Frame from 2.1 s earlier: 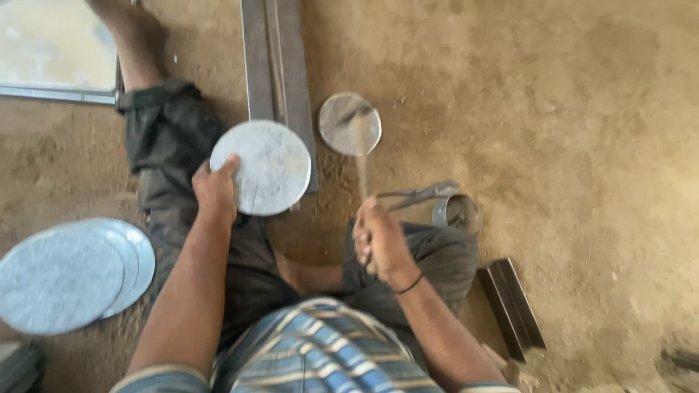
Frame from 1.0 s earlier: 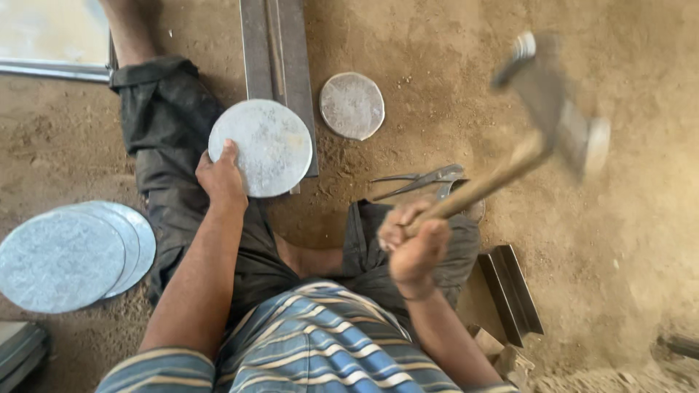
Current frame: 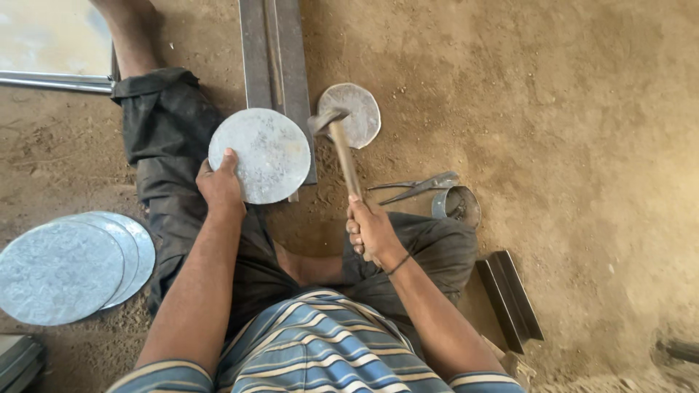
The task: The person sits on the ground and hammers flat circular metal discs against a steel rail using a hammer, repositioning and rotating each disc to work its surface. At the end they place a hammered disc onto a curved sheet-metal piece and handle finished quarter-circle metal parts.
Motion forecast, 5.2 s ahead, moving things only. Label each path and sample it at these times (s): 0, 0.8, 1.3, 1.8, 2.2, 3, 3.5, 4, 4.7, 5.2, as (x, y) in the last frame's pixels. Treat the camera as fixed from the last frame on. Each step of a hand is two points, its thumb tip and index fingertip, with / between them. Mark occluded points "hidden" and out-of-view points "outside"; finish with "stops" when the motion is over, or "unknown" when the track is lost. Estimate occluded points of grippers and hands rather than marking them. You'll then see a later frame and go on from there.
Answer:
round galvanized metal disc: (259, 156) (264, 158) (259, 153) (267, 165) (263, 163) (260, 161) (259, 161) (257, 162) (258, 115) (282, 149)
hammer with wooden handle: (348, 175) (345, 154) (338, 163) (358, 165) (359, 170) (345, 183) (377, 189) (343, 207) (346, 240) (330, 248)
left hand: (229, 138)/(226, 137) (237, 140)/(232, 137) (234, 141)/(227, 138) (256, 140)/(241, 138) (247, 137)/(233, 135) (243, 138)/(230, 135) (239, 135)/(229, 133) (237, 136)/(225, 134) (272, 166)/(274, 138) (288, 146)/(263, 118)
right hand: (354, 200)/(352, 220) (347, 170)/(347, 191) (338, 184)/(343, 203) (365, 205)/(357, 222) (363, 191)/(359, 212) (353, 209)/(352, 230) (374, 216)/(364, 234) (352, 230)/(353, 249) (342, 264)/(347, 271) (334, 259)/(330, 244)

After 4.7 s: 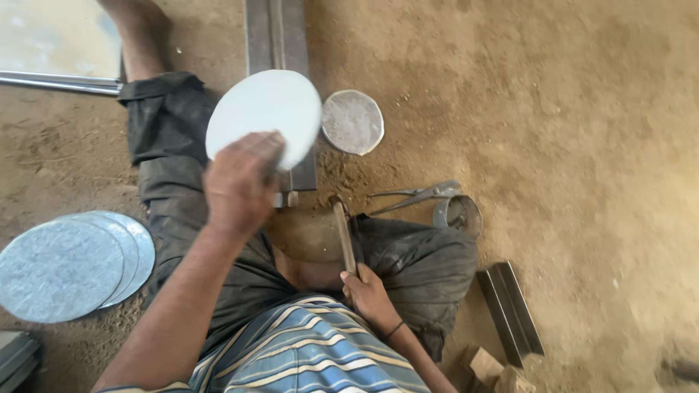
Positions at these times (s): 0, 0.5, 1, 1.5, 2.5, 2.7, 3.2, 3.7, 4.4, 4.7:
round galvanized metal disc: (263, 121) (286, 156) (279, 163) (277, 168) (276, 169) (276, 173) (273, 173) (273, 174) (273, 179) (276, 174)
hammer with wooden handle: (347, 249) (331, 256) (383, 215) (392, 211) (352, 224) (395, 219) (349, 231) (359, 221) (350, 231) (355, 225)
left hand: (275, 173)/(278, 144) (292, 153)/(268, 124) (282, 154)/(234, 111) (281, 160)/(231, 111) (280, 157)/(241, 148) (279, 155)/(241, 144) (278, 160)/(238, 133) (273, 155)/(240, 157) (282, 161)/(250, 151) (284, 157)/(246, 139)
right hand: (343, 273)/(347, 281) (335, 268)/(331, 252) (378, 218)/(373, 227) (371, 219)/(370, 228) (345, 233)/(349, 242) (368, 225)/(369, 236) (344, 239)/(347, 243) (352, 231)/(355, 240) (342, 240)/(349, 246) (356, 231)/(358, 241)

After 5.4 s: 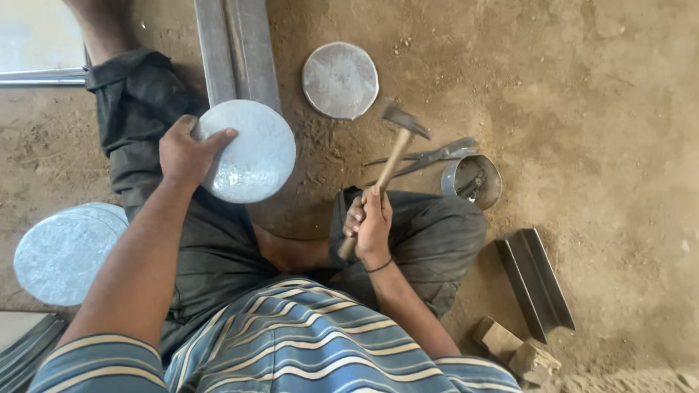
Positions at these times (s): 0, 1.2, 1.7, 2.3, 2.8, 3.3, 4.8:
hammer with wooden handle: (383, 181) (373, 181) (355, 194) (335, 196) (372, 183) (358, 191) (370, 183)
left hand: (237, 129)/(202, 122) (236, 133)/(186, 100) (248, 137)/(193, 82) (236, 135)/(190, 114) (246, 137)/(199, 102) (248, 140)/(197, 90) (255, 138)/(193, 71)
right hand: (369, 191)/(360, 203) (362, 191)/(351, 206) (349, 198)/(345, 209) (339, 201)/(335, 216) (362, 193)/(351, 208) (348, 197)/(342, 209) (360, 191)/(351, 205)

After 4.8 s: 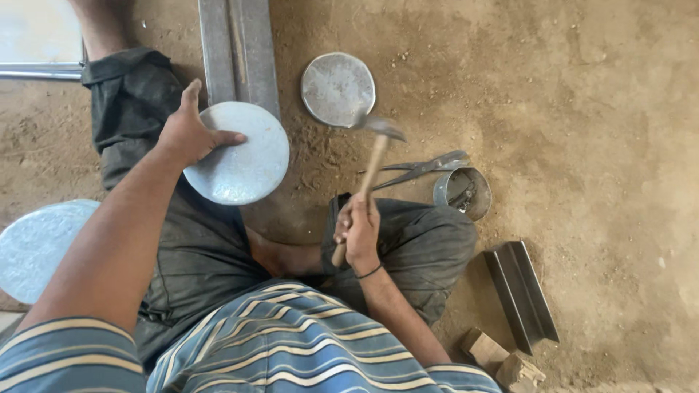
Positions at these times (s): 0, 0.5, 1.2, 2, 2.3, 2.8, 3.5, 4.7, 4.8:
hammer with wooden handle: (366, 189) (389, 190) (354, 191) (354, 190) (328, 205) (348, 192) (329, 202) (329, 203) (348, 192)
left hand: (254, 139)/(195, 70) (238, 127)/(176, 109) (238, 131)/(198, 110) (227, 114)/(152, 78) (236, 135)/(194, 115) (239, 135)/(194, 104) (250, 138)/(197, 70) (253, 140)/(196, 55) (242, 126)/(167, 55)
right hand: (356, 197)/(347, 211) (374, 194)/(363, 209) (351, 200)/(342, 215) (353, 196)/(345, 210) (333, 205)/(332, 224) (347, 199)/(339, 212) (331, 205)/(330, 223) (331, 207)/(331, 224) (350, 198)/(341, 214)

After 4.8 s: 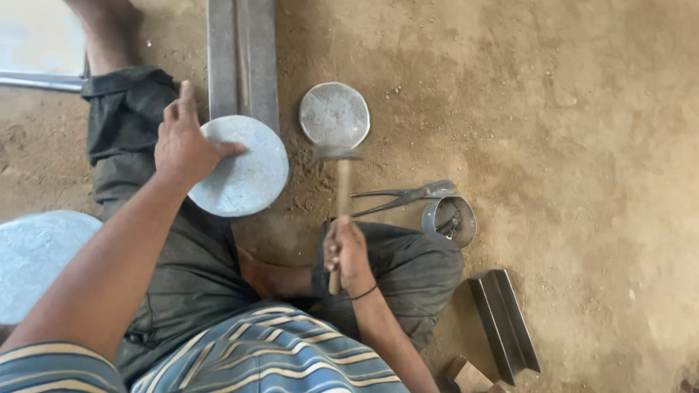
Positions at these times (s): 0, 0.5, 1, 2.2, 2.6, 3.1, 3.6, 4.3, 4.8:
round galvanized metal disc: (237, 166) (216, 174) (221, 168) (222, 165) (219, 171) (230, 169) (218, 166) (220, 162) (225, 162)
hammer with wooden handle: (342, 214) (321, 216) (329, 189) (323, 209) (351, 196) (320, 207) (328, 208) (337, 207) (324, 216)
left hand: (243, 146)/(176, 75) (201, 148)/(181, 137) (197, 147)/(181, 148) (192, 171)/(188, 171) (199, 158)/(133, 145) (205, 145)/(187, 144) (178, 151)/(179, 151) (192, 163)/(180, 166) (211, 141)/(184, 142)
right hand: (344, 221)/(334, 236) (316, 232)/(318, 241) (320, 204)/(321, 218) (315, 223)/(314, 240) (342, 215)/(335, 231) (320, 216)/(320, 236) (322, 220)/(319, 236) (336, 220)/(332, 235) (316, 232)/(313, 246)

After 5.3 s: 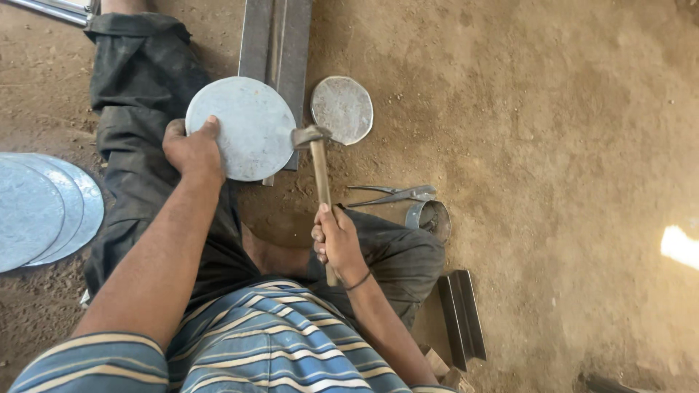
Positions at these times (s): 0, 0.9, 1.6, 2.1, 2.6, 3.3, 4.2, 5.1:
round galvanized metal disc: (241, 129) (244, 127) (242, 133) (246, 127) (250, 128) (249, 117) (268, 132) (285, 144)
hammer with wooden handle: (324, 199) (369, 190) (359, 191) (327, 202) (363, 192) (334, 210) (311, 239) (311, 239)
left hand: (216, 111)/(202, 113) (217, 92)/(142, 59) (220, 105)/(207, 110) (214, 113)/(203, 113) (218, 110)/(202, 112) (221, 116)/(222, 117) (237, 114)/(217, 107) (259, 89)/(236, 107)
right hand: (323, 213)/(319, 229) (354, 209)/(342, 225) (344, 207)/(333, 226) (326, 213)/(321, 232) (353, 213)/(340, 230) (328, 220)/(321, 238) (321, 235)/(333, 237) (302, 77)/(310, 121)

